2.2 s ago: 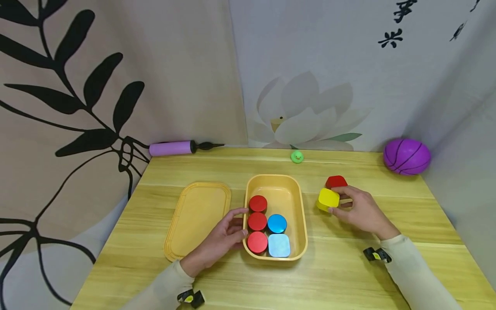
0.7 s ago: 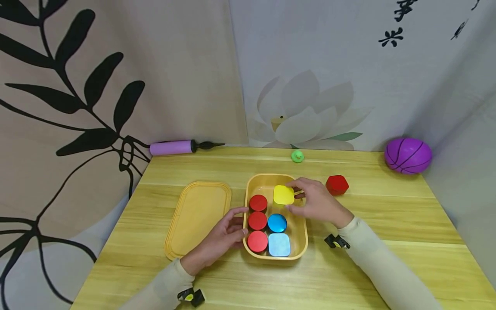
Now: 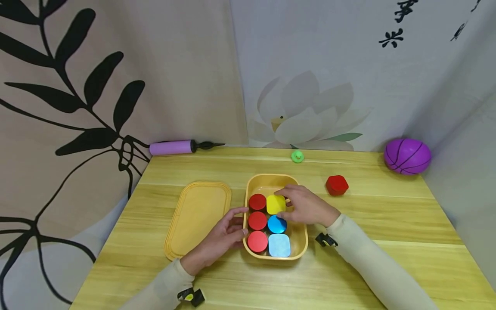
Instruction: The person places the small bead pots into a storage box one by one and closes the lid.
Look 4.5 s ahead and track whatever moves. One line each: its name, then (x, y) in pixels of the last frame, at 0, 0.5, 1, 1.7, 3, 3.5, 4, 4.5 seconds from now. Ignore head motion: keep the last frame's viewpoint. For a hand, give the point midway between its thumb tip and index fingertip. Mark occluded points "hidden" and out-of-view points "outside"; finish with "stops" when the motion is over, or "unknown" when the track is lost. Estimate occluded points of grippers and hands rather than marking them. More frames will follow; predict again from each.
red square bead pot: (337, 185) (337, 185) (337, 185) (337, 185) (338, 185) (335, 185) (320, 180) (295, 179)
right hand: (271, 205) (270, 204) (277, 194) (310, 179) (334, 184) (331, 183) (315, 179) (290, 178)

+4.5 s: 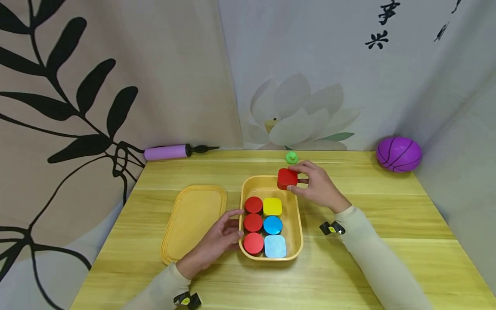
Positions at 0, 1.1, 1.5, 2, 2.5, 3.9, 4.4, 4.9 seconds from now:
red square bead pot: (288, 179) (261, 187) stops
left hand: (239, 221) (239, 222) (239, 221) (239, 221) (240, 218) (167, 220) (164, 224) (156, 227)
right hand: (283, 178) (258, 191) (258, 193) (258, 191) (262, 195) (199, 221) (208, 220) (206, 220)

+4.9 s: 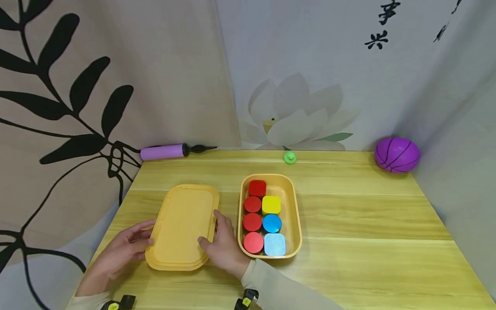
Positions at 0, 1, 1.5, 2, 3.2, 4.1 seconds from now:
yellow storage box lid: (184, 226) (199, 215) (218, 220) (239, 178) (262, 197) (269, 214)
left hand: (152, 229) (162, 223) (179, 227) (205, 203) (230, 172) (240, 182)
right hand: (204, 222) (225, 208) (245, 185) (267, 154) (287, 218) (292, 235)

